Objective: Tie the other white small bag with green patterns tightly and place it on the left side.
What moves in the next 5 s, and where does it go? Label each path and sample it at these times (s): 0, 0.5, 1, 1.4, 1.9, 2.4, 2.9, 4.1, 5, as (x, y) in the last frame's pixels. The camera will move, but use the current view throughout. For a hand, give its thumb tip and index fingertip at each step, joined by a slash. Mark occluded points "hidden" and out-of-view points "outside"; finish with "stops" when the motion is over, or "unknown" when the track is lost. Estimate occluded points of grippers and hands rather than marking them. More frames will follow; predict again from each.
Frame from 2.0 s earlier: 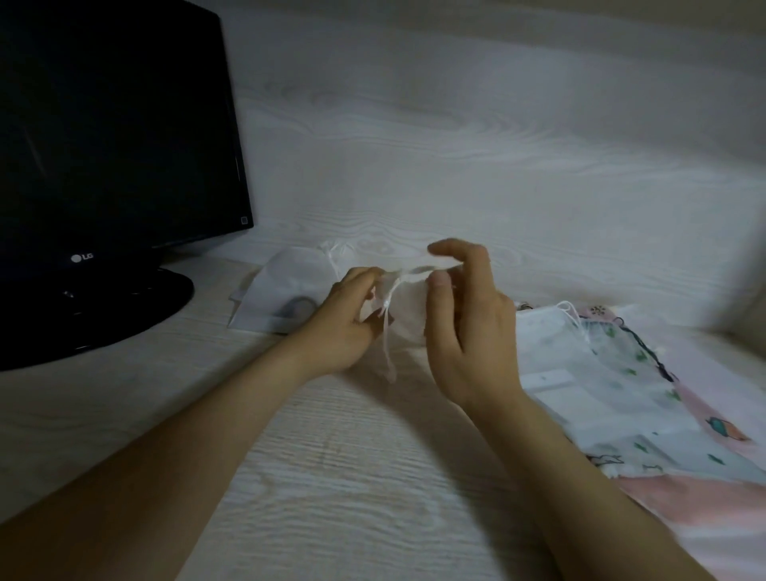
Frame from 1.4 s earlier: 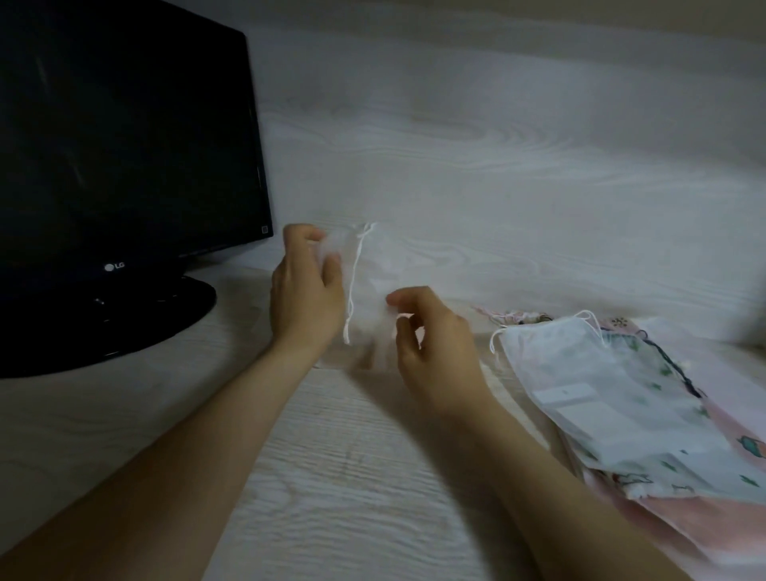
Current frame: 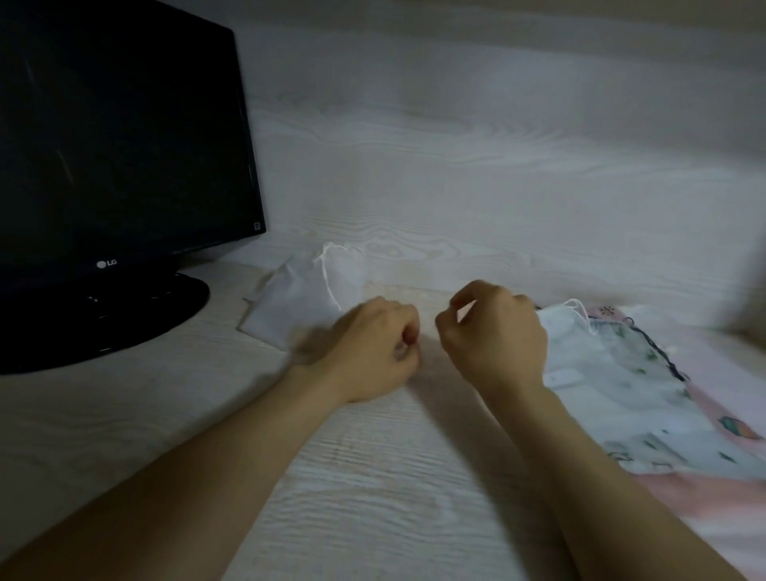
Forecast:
sheer white drawstring bag with white card: (586, 383) (605, 379) (425, 310) (417, 317) (397, 316) (406, 306) (399, 307) (406, 325) (401, 330)
left hand: (413, 348)/(407, 345) (431, 369)/(438, 364) (385, 329)/(391, 260) (379, 323)/(384, 323) (358, 329)/(359, 322) (353, 301)/(368, 303) (340, 282)/(328, 316) (336, 275)/(311, 315) (379, 299)/(398, 274)
right hand: (453, 308)/(456, 304) (511, 336)/(500, 321) (464, 320)/(433, 294) (468, 324)/(453, 306) (424, 337)/(429, 313) (464, 319)/(447, 305) (499, 327)/(477, 300) (462, 339)/(457, 335) (438, 336)/(425, 331)

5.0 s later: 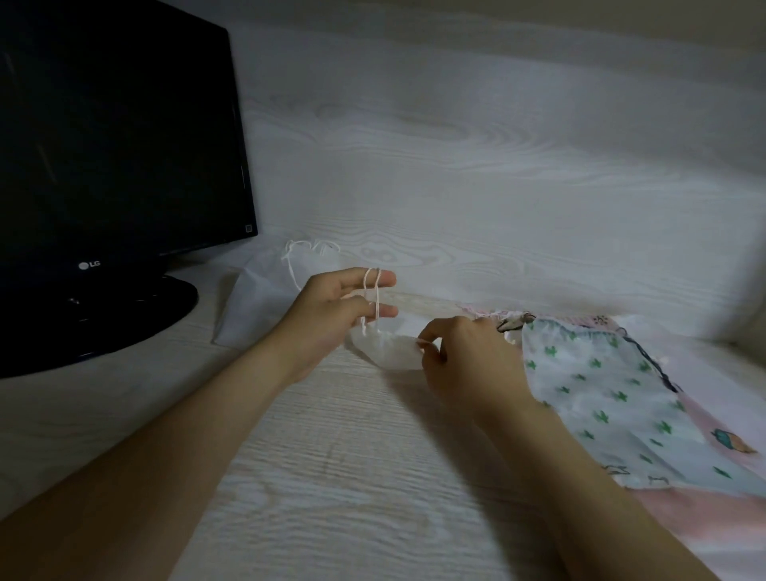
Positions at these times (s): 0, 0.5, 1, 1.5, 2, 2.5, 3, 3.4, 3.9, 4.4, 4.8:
sheer white drawstring bag with white card: (396, 341) (402, 352) (397, 361) (399, 368) (405, 375) (416, 373) (397, 377) (393, 369) (398, 355) (414, 356) (409, 348)
left hand: (373, 306)/(393, 281) (405, 372)/(403, 324) (379, 348)/(401, 313) (388, 351)/(426, 300) (408, 348)/(416, 342) (401, 363)/(410, 375) (411, 341)/(411, 368) (401, 338)/(401, 356) (400, 342)/(383, 316) (408, 351)/(408, 344) (399, 327)/(393, 339)
right hand: (433, 344)/(420, 339) (425, 336)/(408, 330) (419, 341)/(410, 350) (401, 333)/(397, 352) (421, 328)/(416, 330) (451, 312)/(433, 301) (431, 331)/(415, 293) (397, 343)/(391, 331) (413, 333)/(406, 336) (414, 335)/(405, 347) (421, 325)/(423, 346)

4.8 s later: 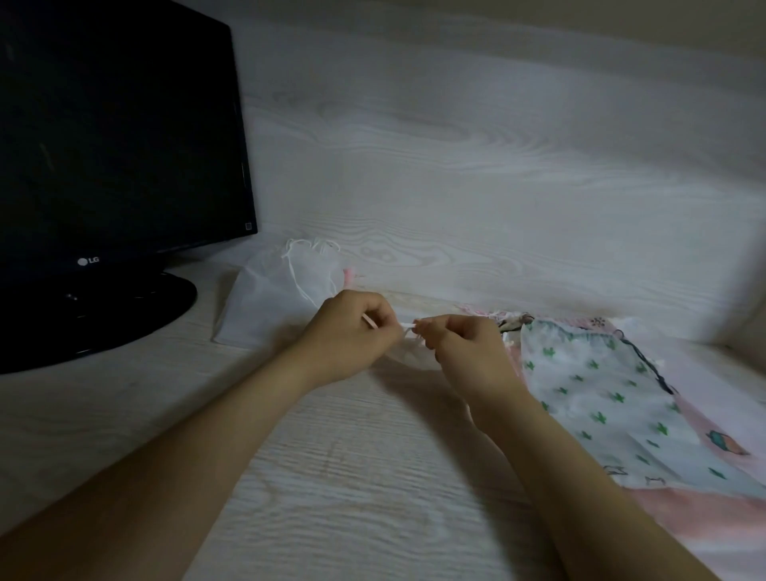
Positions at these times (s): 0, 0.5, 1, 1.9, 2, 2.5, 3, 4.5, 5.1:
sheer white drawstring bag with white card: (409, 347) (414, 354) (406, 341) (419, 345) (417, 350) (413, 365) (406, 373) (400, 381) (406, 372)
left hand: (400, 327)/(393, 338) (405, 307)/(402, 352) (398, 344)/(394, 355) (392, 315)/(397, 324) (387, 314)/(396, 321) (376, 315)/(360, 341) (385, 305)/(383, 327) (410, 319)/(408, 339) (402, 338)/(398, 351)
right hand: (421, 325)/(423, 346) (415, 329)/(409, 345) (430, 329)/(418, 327) (415, 344)/(406, 345) (413, 336)/(408, 345) (414, 325)/(420, 354) (407, 340)/(411, 360) (411, 326)/(410, 343) (431, 335)/(410, 324)

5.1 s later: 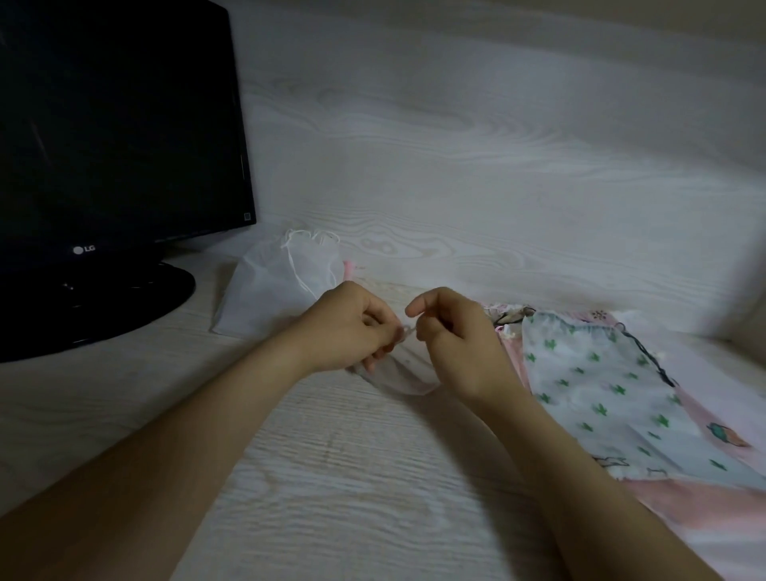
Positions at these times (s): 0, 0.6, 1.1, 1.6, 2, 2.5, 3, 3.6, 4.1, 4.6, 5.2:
sheer white drawstring bag with white card: (407, 363) (417, 359) (404, 357) (399, 354) (392, 357) (402, 362) (405, 351) (405, 351) (414, 355) (411, 344) (401, 344)
left hand: (403, 329)/(399, 342) (406, 335)/(408, 347) (400, 317)/(409, 326) (401, 321)/(415, 331) (400, 343)/(393, 301) (399, 349)/(398, 302) (408, 339)/(418, 320) (399, 327)/(402, 324) (409, 328)/(406, 330) (392, 289)/(383, 321) (358, 301)/(365, 305)
right hand: (433, 326)/(411, 315) (437, 304)/(427, 282) (398, 333)/(397, 316) (425, 339)/(403, 325) (412, 335)/(401, 337) (409, 333)/(406, 340) (426, 334)/(420, 339) (415, 336)/(409, 342) (419, 330)/(411, 334) (421, 317)/(415, 328) (412, 324)/(410, 317)

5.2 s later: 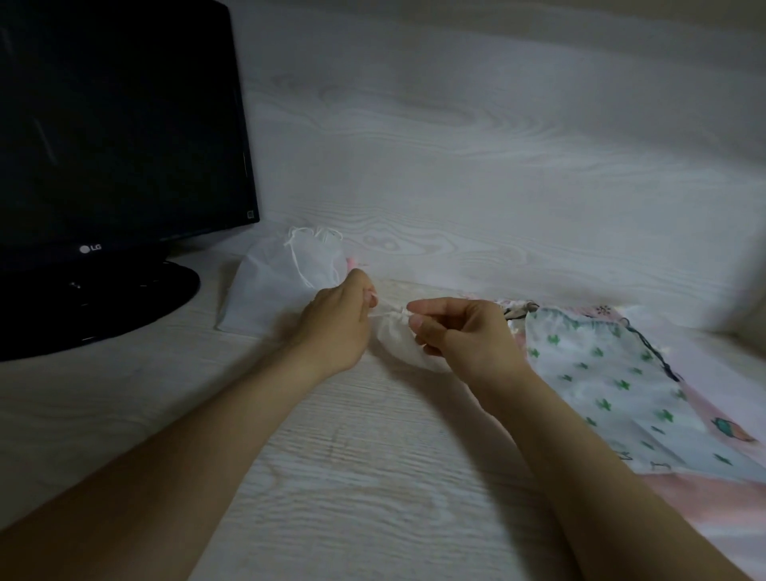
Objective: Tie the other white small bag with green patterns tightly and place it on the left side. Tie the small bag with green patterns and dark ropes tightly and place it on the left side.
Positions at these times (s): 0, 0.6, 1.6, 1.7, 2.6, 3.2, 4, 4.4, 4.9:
sheer white drawstring bag with white card: (405, 340) (404, 345) (409, 335) (410, 334) (395, 300) (307, 292) (305, 283) stops
left hand: (361, 298)/(368, 301) (353, 308)/(366, 304) (339, 306)/(365, 308) (341, 303)/(366, 308) (357, 223)/(358, 238) (262, 270)/(246, 235) (316, 299)/(286, 261) (389, 328)/(397, 327) (456, 377)/(456, 354)
right hand: (415, 320)/(412, 313) (435, 331)/(438, 341) (449, 325)/(437, 329) (450, 322)/(438, 326) (453, 271)/(462, 243) (355, 304)/(334, 256) (359, 322)/(355, 316) (424, 303)/(416, 300) (506, 358)/(521, 309)

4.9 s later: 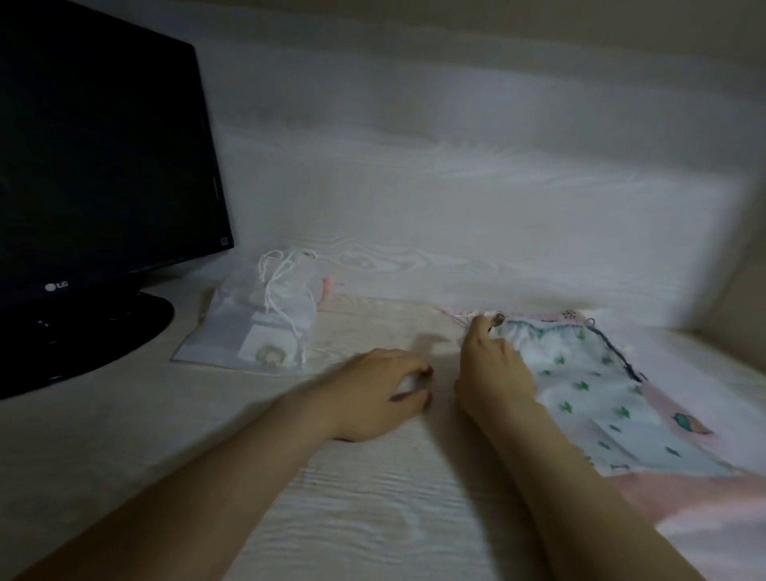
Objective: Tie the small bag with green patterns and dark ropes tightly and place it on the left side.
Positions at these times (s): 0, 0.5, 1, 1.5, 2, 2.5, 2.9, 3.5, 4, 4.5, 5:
green cactus-print bag with dark drawstrings: (580, 398) (554, 387) (481, 368) (406, 333) (409, 339) (400, 361) (380, 336) (386, 319) (384, 320) (387, 316) (390, 323)
left hand: (430, 392)/(430, 368) (414, 387)/(422, 367) (363, 352)/(383, 311) (347, 319)/(362, 300) (368, 339)/(361, 342) (358, 367)/(362, 369) (361, 360)/(360, 360) (366, 340)/(335, 336) (332, 315)/(338, 299) (306, 295)/(321, 300) (310, 305)/(320, 287)
right hand: (479, 370)/(491, 320) (480, 357)/(457, 333) (415, 364)/(370, 313) (445, 353)/(428, 315) (463, 370)/(438, 333) (442, 359)/(423, 320) (375, 361)/(397, 340) (445, 342)/(430, 321) (450, 328)/(430, 332) (475, 304)/(466, 296) (490, 333)/(477, 296)

